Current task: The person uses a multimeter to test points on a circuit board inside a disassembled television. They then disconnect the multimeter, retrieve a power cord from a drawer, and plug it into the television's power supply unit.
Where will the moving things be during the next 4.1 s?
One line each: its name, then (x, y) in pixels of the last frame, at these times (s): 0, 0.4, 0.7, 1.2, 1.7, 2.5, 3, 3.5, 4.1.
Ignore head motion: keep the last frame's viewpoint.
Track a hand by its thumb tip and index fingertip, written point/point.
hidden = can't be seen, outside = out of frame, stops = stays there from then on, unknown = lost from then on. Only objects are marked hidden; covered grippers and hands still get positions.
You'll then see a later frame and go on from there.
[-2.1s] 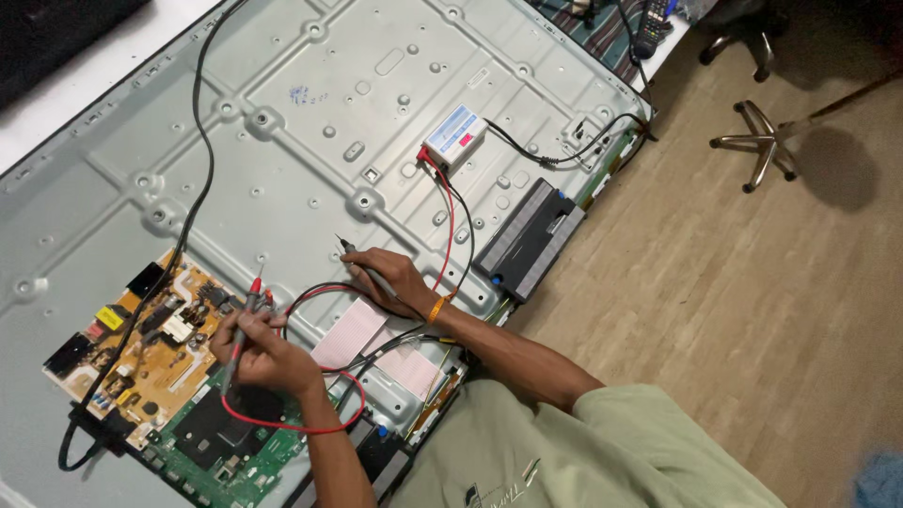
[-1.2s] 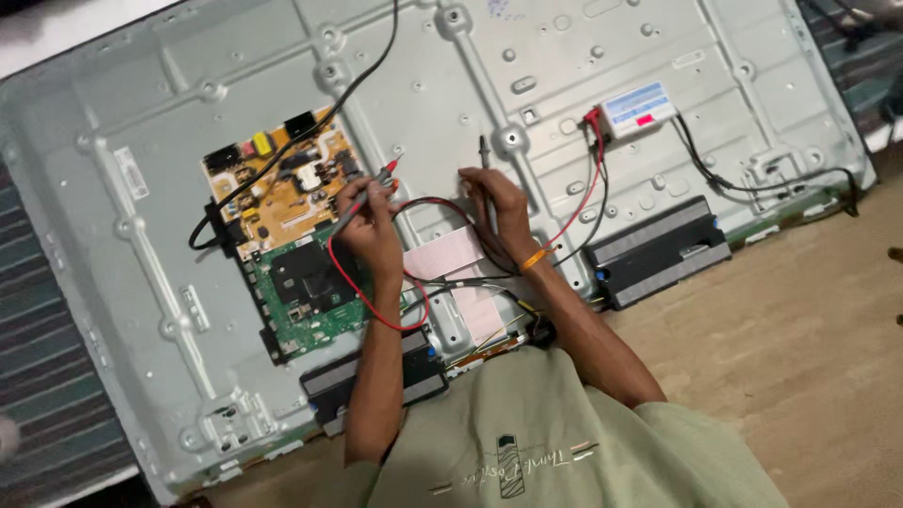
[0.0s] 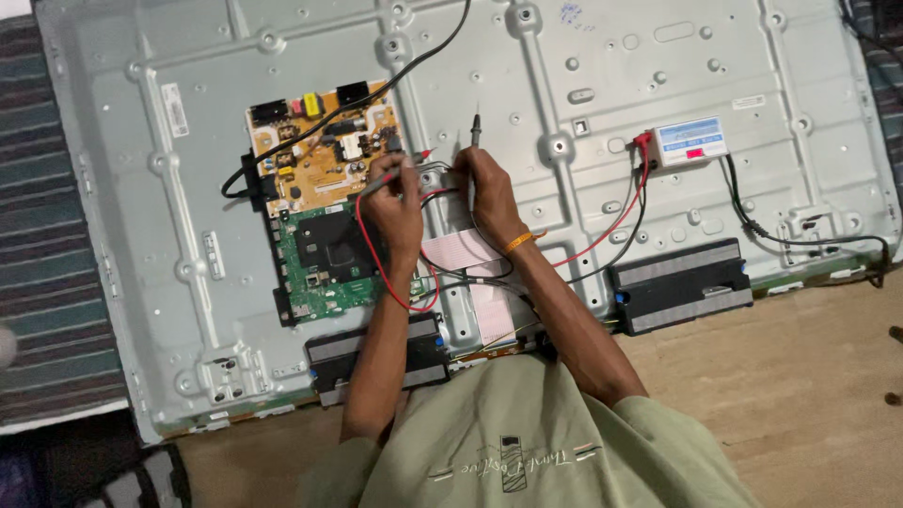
red-tipped test probe: (395, 171) (406, 170) (406, 166) (403, 169) (394, 163) (388, 156) (391, 153) (388, 135) (377, 112)
black-tipped test probe: (474, 152) (474, 141) (470, 138) (464, 136) (456, 131) (452, 124) (451, 121) (437, 106) (442, 121)
left hand: (407, 162)/(404, 163) (419, 158)/(416, 165) (420, 157)/(417, 162) (417, 157)/(412, 160) (408, 154)/(403, 157) (403, 146)/(400, 150) (405, 144)/(400, 146) (402, 128)/(393, 130) (385, 106)/(383, 109)
right hand: (468, 167)/(461, 166) (455, 166)/(459, 155) (451, 164)/(456, 154) (442, 164)/(450, 153) (436, 161)/(440, 149) (433, 155)/(437, 145) (430, 154)/(434, 143) (417, 138)/(424, 130) (432, 116)/(426, 96)

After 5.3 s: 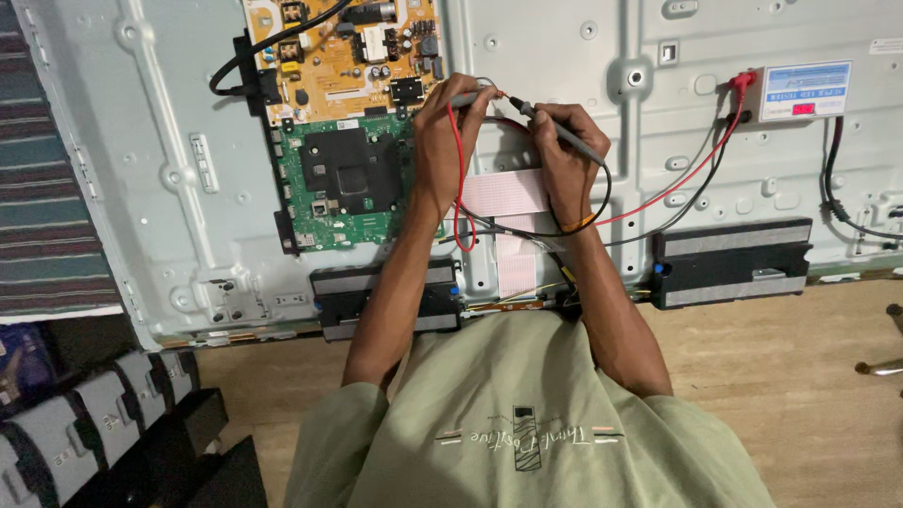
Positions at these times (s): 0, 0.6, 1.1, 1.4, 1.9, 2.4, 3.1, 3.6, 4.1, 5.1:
red-tipped test probe: (474, 97) (474, 90) (475, 94) (476, 89) (478, 84) (476, 97) (485, 120) (482, 118) (488, 121) (475, 119)
black-tipped test probe: (556, 128) (537, 135) (531, 141) (533, 135) (529, 120) (536, 116) (544, 153) (545, 158) (539, 164) (546, 127)
left hand: (488, 91)/(485, 92) (490, 85)/(483, 86) (490, 87)/(483, 88) (492, 83)/(486, 84) (492, 76)/(485, 77) (493, 85)/(485, 88) (502, 114)/(493, 115) (500, 109)/(493, 116) (505, 114)/(498, 117) (490, 111)/(483, 112)
right hand: (540, 114)/(537, 110) (523, 119)/(528, 111) (518, 125)/(519, 116) (516, 118)/(523, 110) (514, 109)/(524, 106) (524, 95)/(539, 112) (531, 140)/(544, 139) (536, 140)/(548, 143) (534, 150)/(543, 130) (526, 124)/(530, 112)

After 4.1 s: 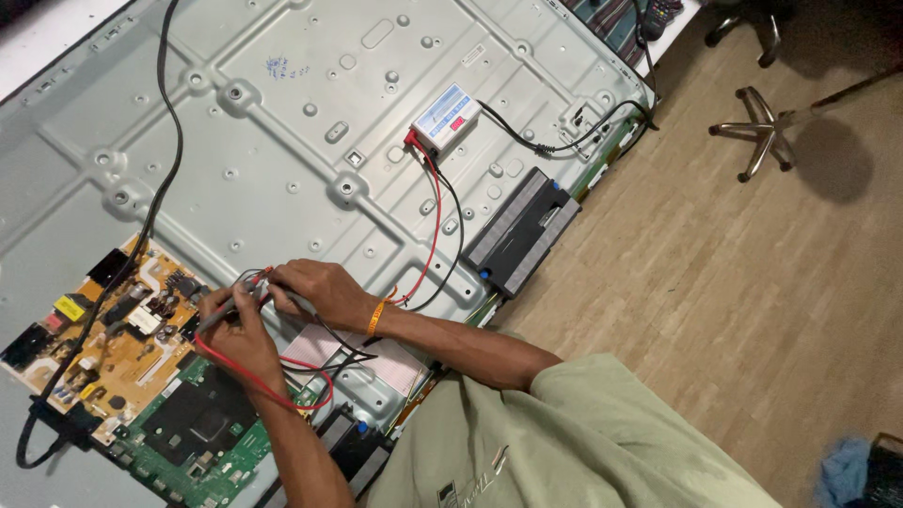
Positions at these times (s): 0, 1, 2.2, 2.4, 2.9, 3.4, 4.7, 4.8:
red-tipped test probe: (231, 302) (206, 315) (202, 312) (198, 312) (193, 307) (195, 299) (200, 314) (200, 316)
black-tipped test probe: (293, 296) (265, 274) (269, 275) (266, 276) (262, 275) (257, 267) (265, 281) (270, 279)
left hand: (238, 287)/(240, 291) (210, 302)/(209, 305) (208, 300)/(203, 304) (202, 301)/(199, 303) (197, 295)/(196, 296) (199, 286)/(196, 289) (204, 300)/(201, 303) (204, 303)/(199, 304)
right hand: (280, 291)/(271, 275) (249, 285)/(246, 275) (248, 284)/(244, 272) (247, 287)/(242, 275) (242, 283)/(234, 274) (235, 273)/(229, 265) (242, 287)/(238, 279) (243, 286)/(242, 278)

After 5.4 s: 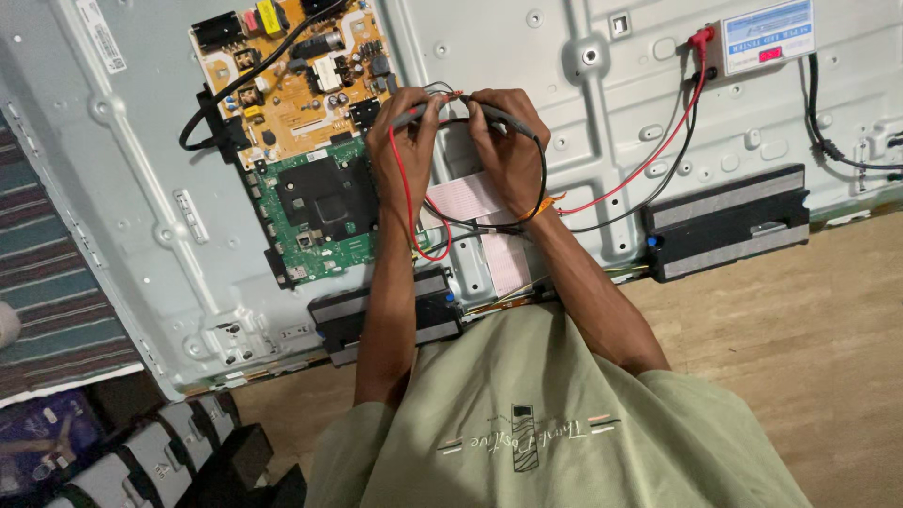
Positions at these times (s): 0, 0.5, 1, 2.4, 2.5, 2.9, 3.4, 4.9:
white LED tester box: (765, 38) (765, 38) (765, 38) (765, 38) (765, 38) (765, 38) (717, 76) outside
red-tipped test probe: (422, 110) (421, 104) (415, 102) (406, 197) (418, 197) (425, 242) (427, 253) outside
black-tipped test probe: (501, 116) (500, 107) (475, 77) (591, 212) (621, 227) (766, 203) (723, 136) hidden
tester's black power cord: (830, 150) (830, 150) (830, 150) (830, 150) (830, 150) (830, 150) (830, 150) (807, 488)
left hand: (434, 99)/(429, 101) (435, 93)/(428, 95) (432, 90)/(425, 90) (427, 181)/(422, 179) (435, 183)/(428, 181) (436, 226)/(429, 208) (438, 244)/(434, 227) outside/(561, 507)
right hand: (474, 106)/(475, 96) (475, 97)/(477, 88) (458, 73)/(466, 74) (563, 194)/(563, 181) (605, 209)/(607, 193) (757, 181)/(774, 171) (689, 158)/(720, 120) outside

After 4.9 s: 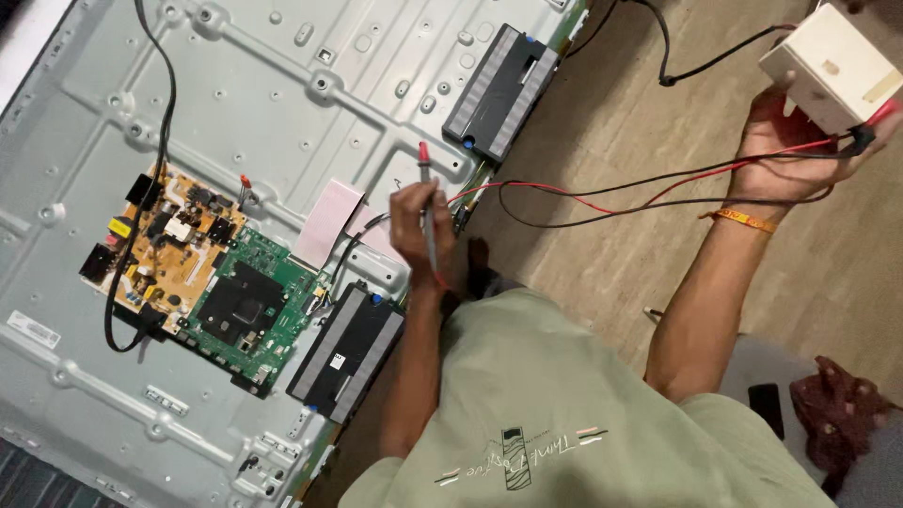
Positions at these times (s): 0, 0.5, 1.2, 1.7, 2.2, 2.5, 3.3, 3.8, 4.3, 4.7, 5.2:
white LED tester box: (835, 71) (859, 60) outside outside outside outside outside outside outside outside outside
red-tipped test probe: (427, 209) (819, 79) outside hidden hidden hidden hidden hidden hidden hidden hidden
tester's black power cord: (667, 80) (760, 17) outside outside outside outside outside outside outside outside outside
left hand: (440, 195)/(433, 186) (834, 107)/(854, 57) outside outside outside outside outside outside outside outside outside
right hand: (879, 125)/(852, 82) outside outside outside outside outside outside outside outside outside outside

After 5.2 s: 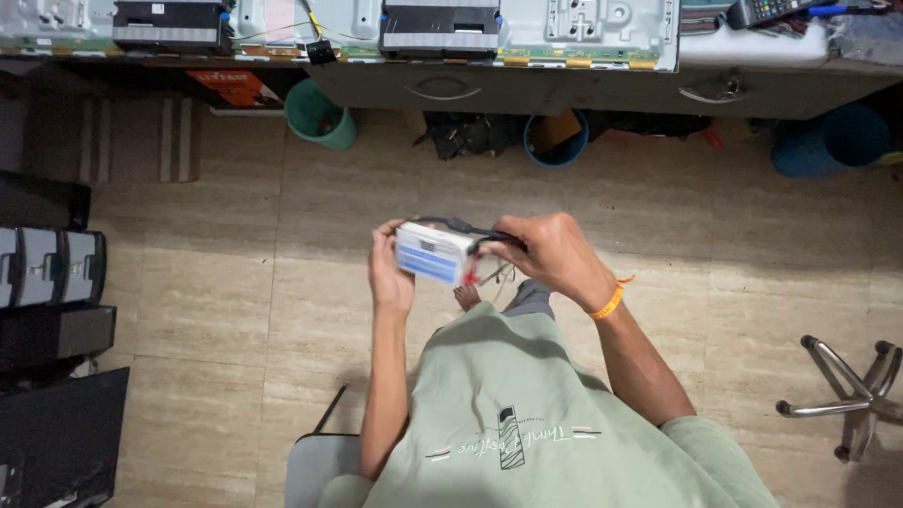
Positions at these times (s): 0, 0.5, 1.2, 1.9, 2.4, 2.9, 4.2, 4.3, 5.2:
white LED tester box: (433, 255) (413, 237) (379, 206) (432, 171) (531, 278) (462, 185) (510, 247) (494, 224) (519, 296)
red-tipped test probe: hidden hidden hidden (458, 208) (573, 168) hidden (409, 213) (390, 198) (460, 239)
black-tipped test probe: hidden hidden hidden hidden (579, 180) hidden (411, 189) (393, 181) (471, 242)
tester's black power cord: (473, 230) (445, 245) (404, 266) (355, 224) (471, 228) (406, 212) (455, 200) (398, 208) (482, 222)
left hand: (369, 233)/(396, 218) (498, 244)/(504, 222) (329, 174)/(327, 150) (331, 159)/(342, 124) (491, 186)/(521, 219) (426, 154)/(431, 125) (412, 198)/(429, 149) (398, 186)/(393, 132) (458, 259)/(482, 280)
right hand: (488, 253)/(507, 244) (473, 265)/(483, 246) (482, 261)/(483, 246) (458, 289)/(452, 277) (496, 159)/(489, 174) (440, 260)/(433, 250) (482, 207)/(469, 215) (465, 254)/(460, 260) (494, 190)/(435, 190)

